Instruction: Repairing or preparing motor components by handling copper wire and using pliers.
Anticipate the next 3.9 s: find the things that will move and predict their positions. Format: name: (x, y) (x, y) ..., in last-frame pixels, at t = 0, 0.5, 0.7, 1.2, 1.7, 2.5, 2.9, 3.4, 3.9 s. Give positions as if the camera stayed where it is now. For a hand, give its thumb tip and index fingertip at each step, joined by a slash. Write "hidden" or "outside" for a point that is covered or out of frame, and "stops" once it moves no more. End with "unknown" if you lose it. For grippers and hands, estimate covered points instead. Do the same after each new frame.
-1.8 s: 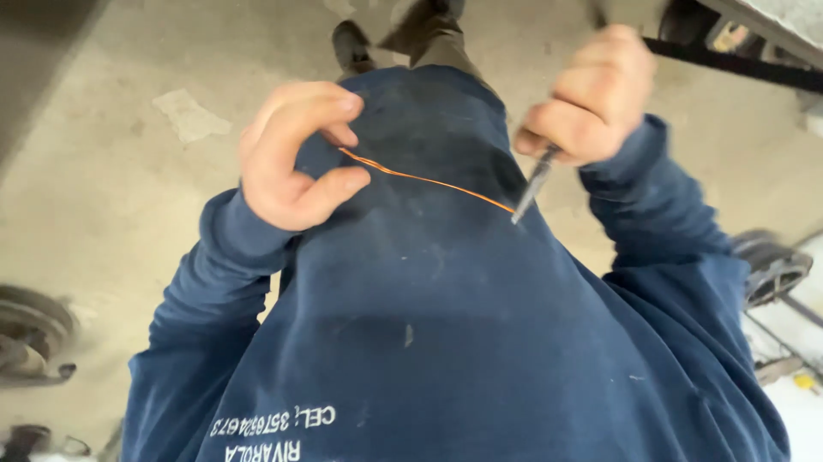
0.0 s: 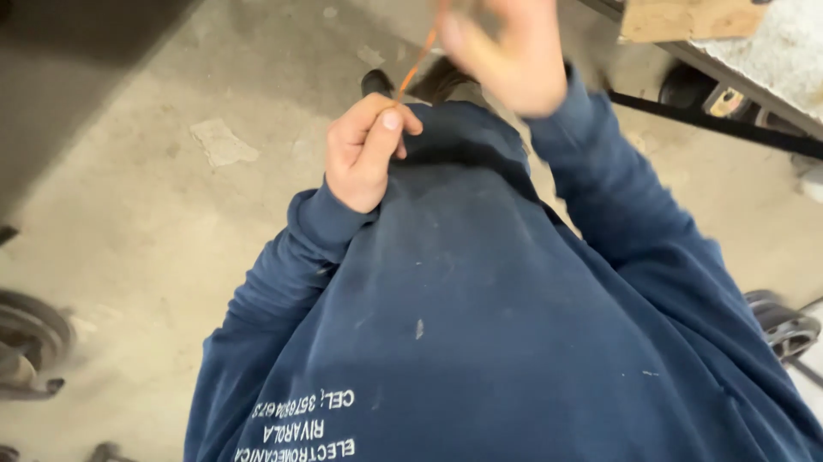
thin copper wire: (417, 64) (478, 79) (471, 127) (447, 105) (461, 89) (493, 108) (492, 113) (457, 124) hidden
left hand: (393, 108)/(412, 119) (442, 127)/(432, 136) (438, 148)/(420, 154) (415, 169)/(401, 170) (452, 144)/(426, 149) (439, 152)/(423, 157) (486, 142)/(470, 139) (445, 138)/(434, 143) (470, 65)/(458, 89)

